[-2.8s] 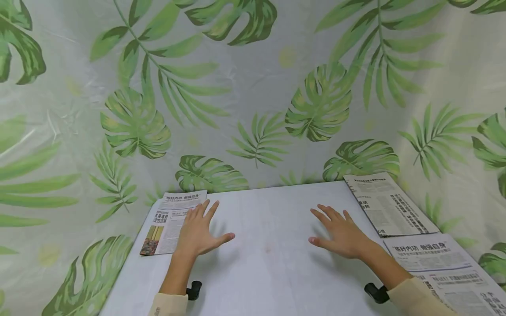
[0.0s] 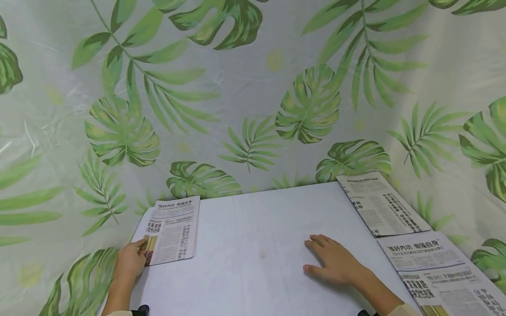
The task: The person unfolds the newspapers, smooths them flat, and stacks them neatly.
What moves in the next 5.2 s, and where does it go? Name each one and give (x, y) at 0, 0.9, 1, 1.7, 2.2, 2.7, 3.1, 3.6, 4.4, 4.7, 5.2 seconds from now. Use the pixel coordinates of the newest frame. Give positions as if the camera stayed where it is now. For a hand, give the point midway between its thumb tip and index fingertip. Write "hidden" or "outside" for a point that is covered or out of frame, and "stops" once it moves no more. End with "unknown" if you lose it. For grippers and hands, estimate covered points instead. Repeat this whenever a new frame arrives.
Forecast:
newspaper with color pictures: (171, 231) (181, 228) (183, 229) (197, 227) (211, 225) (229, 228) (249, 233) (268, 238) (264, 242) (263, 243) (270, 243)
left hand: (149, 243) (163, 242) (164, 241) (181, 237) (194, 233) (211, 235) (231, 238) (249, 241) (244, 249) (243, 251) (249, 251)

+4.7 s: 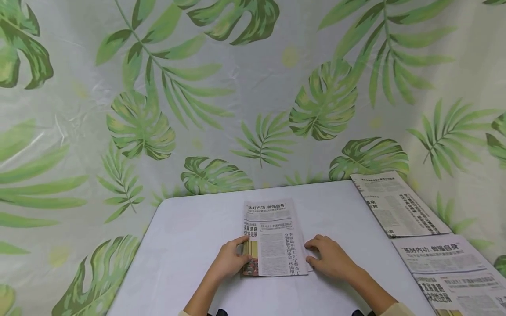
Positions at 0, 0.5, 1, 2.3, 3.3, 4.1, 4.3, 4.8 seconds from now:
left hand: (254, 245) (260, 245) (259, 244) (303, 265) (296, 259) (283, 248) (275, 245) (258, 240)
right hand: (308, 252) (314, 252) (317, 262) (311, 253) (312, 255) (315, 255) (316, 255) (319, 254)

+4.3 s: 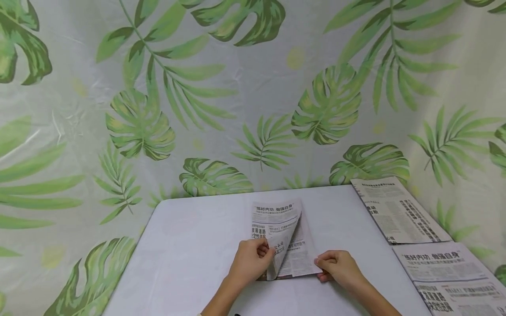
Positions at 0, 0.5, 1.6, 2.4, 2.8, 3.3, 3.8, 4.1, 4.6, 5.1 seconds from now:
newspaper with color pictures: (281, 237) (277, 239) (273, 231) stops
left hand: (276, 250) (259, 244) (231, 238) (217, 241) (215, 245) (216, 260) (215, 255) (215, 246) (218, 232) (222, 222)
right hand: (317, 260) (319, 259) (330, 253) (332, 251) (332, 249) (334, 247) (332, 242) (330, 237) (327, 231) (323, 222)

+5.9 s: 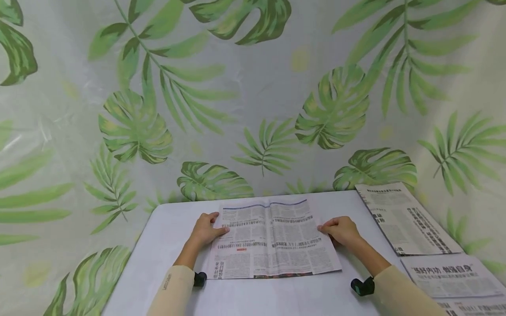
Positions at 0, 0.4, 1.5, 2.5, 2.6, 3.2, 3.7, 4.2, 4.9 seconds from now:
newspaper with color pictures: (272, 240) (272, 239) (273, 240) (274, 237) (274, 237) (271, 232) (269, 227) (270, 228) (272, 240)
left hand: (227, 219) (226, 219) (226, 221) (227, 217) (228, 219) (221, 217) (214, 213) (209, 220) (200, 242)
right hand: (324, 228) (325, 228) (323, 225) (322, 220) (323, 221) (329, 219) (329, 214) (338, 222) (354, 245)

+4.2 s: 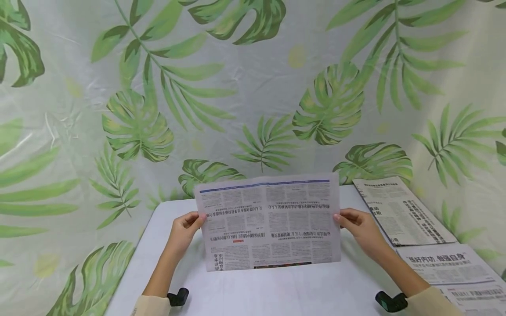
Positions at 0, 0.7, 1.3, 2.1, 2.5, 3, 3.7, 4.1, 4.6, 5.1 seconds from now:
newspaper with color pictures: (270, 222) (271, 234) (270, 241) (274, 263) (275, 264) (274, 263) stops
left hand: (211, 215) (202, 236) (202, 252) (209, 292) (211, 301) (211, 311) (212, 307) (212, 299) (213, 270) (214, 253)
right hand: (335, 215) (350, 236) (358, 251) (364, 284) (362, 299) (361, 304) (356, 299) (354, 295) (354, 294) (345, 284)

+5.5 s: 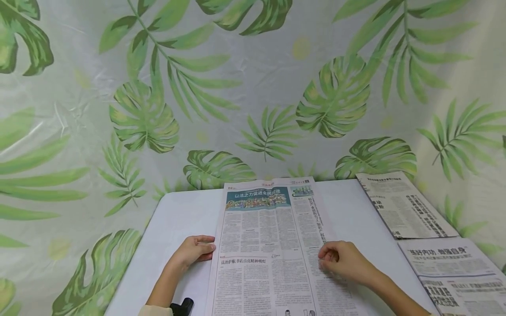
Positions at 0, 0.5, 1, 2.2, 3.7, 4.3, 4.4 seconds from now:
right hand: (322, 260) (285, 248) (250, 241) (226, 243) (233, 236) (252, 227) (256, 224)

